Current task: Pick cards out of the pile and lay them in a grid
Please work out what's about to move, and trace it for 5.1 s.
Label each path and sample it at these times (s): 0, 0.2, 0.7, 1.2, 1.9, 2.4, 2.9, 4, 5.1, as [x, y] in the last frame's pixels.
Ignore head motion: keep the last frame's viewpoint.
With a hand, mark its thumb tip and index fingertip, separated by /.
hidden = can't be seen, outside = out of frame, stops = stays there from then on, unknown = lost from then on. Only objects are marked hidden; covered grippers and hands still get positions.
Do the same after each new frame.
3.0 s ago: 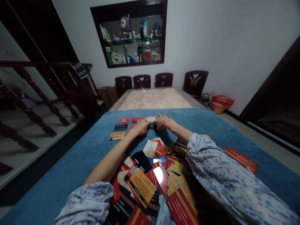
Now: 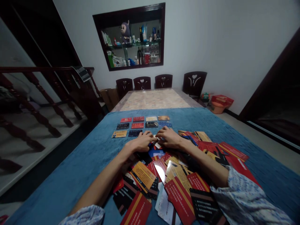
left hand: [145, 147]/[157, 143] [147, 147]/[155, 144] [148, 146]/[150, 146] [149, 146]/[150, 147] [147, 142]/[150, 146] [148, 137]/[153, 138] [146, 138]/[153, 134] [149, 141]/[154, 136] [151, 140]/[154, 134]
right hand: [159, 142]/[156, 139] [158, 146]/[157, 142] [160, 151]/[157, 144] [162, 150]/[158, 145] [164, 141]/[160, 143] [163, 135]/[159, 136] [161, 136]/[158, 132] [160, 143]/[156, 132] [161, 140]/[159, 133]

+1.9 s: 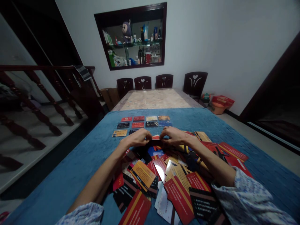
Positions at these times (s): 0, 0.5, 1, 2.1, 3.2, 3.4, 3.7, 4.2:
cream and black double-sided card: [156, 142] [155, 137] [155, 135] [156, 136] [156, 134] [155, 133] [154, 131] [152, 125]
left hand: [147, 141]/[150, 145] [148, 136]/[153, 138] [147, 137]/[153, 134] [149, 140]/[154, 135] [151, 140]/[154, 133] [150, 139]/[153, 134] [148, 136]/[152, 132] [147, 129]/[150, 127]
right hand: [164, 140]/[160, 142] [163, 135]/[159, 135] [161, 135]/[158, 132] [160, 142]/[157, 131] [161, 140]/[160, 132] [161, 139]/[159, 132] [159, 136]/[158, 129] [157, 129]/[157, 124]

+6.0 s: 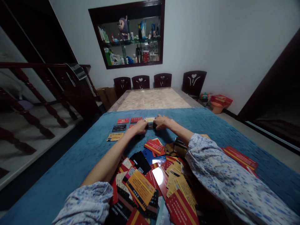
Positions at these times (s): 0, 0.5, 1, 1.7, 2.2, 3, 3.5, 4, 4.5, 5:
red card with gold stripe: [154, 147] [154, 147] [154, 147] [154, 148] [153, 148] [152, 145] [152, 143] stops
left hand: [143, 130]/[147, 128] [140, 132]/[145, 129] [147, 147]/[153, 142] [147, 151]/[152, 151] [145, 153]/[150, 153] [144, 145]/[151, 146] [143, 143]/[150, 142] [144, 142]/[148, 141] [146, 143]/[151, 141] [146, 143]/[152, 137]
right hand: [158, 129]/[155, 126] [158, 128]/[157, 125] [158, 143]/[158, 140] [158, 153]/[159, 148] [157, 153]/[158, 149] [160, 145]/[160, 148] [162, 141]/[156, 140] [160, 139]/[155, 135] [161, 141]/[156, 136] [161, 145]/[157, 137]

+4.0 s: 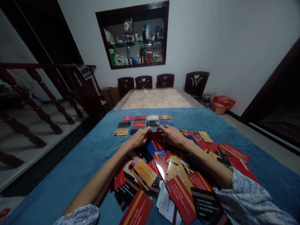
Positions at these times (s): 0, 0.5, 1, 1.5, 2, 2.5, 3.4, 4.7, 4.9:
red card with gold stripe: [155, 136] [155, 135] [155, 135] [154, 134] [148, 130] [140, 125] stops
left hand: [148, 136]/[151, 136] [149, 138]/[153, 136] [149, 138]/[154, 132] [147, 139]/[153, 131] [140, 135]/[146, 130] [133, 130]/[138, 127] [133, 127]/[136, 127] [137, 131]/[144, 128] [142, 135]/[150, 131]
right hand: [162, 135]/[157, 131] [163, 136]/[158, 131] [163, 139]/[159, 132] [160, 139]/[158, 131] [154, 135]/[153, 129] [146, 128]/[146, 125] [144, 126]/[144, 124] [153, 127]/[152, 125] [159, 132]/[157, 129]

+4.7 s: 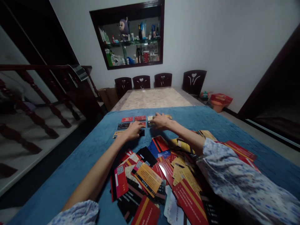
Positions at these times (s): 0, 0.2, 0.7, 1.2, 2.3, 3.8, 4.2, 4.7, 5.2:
red card with black stripe: [160, 144] [160, 144] [160, 144] [161, 145] [158, 142] [158, 136] stops
left hand: [138, 133]/[145, 129] [143, 136]/[152, 132] [150, 142]/[161, 139] [148, 145]/[163, 142] [150, 146]/[155, 145] [150, 137]/[157, 133] [149, 137]/[155, 135] [151, 139]/[155, 136] [152, 140]/[154, 135]
right hand: [154, 128]/[153, 126] [161, 132]/[158, 130] [172, 136]/[168, 135] [168, 139]/[166, 140] [162, 151]/[162, 144] [165, 136]/[160, 131] [166, 138]/[159, 130] [163, 140]/[159, 131] [161, 140]/[161, 132]

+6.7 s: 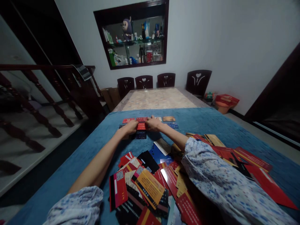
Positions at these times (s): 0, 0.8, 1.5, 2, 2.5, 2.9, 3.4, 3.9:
right hand: [147, 129]/[146, 126] [147, 128]/[146, 126] [148, 129]/[146, 126] [156, 130]/[156, 128] [168, 142]/[168, 140] [168, 147]/[169, 145] [162, 153]/[164, 147] [164, 151]/[165, 148]

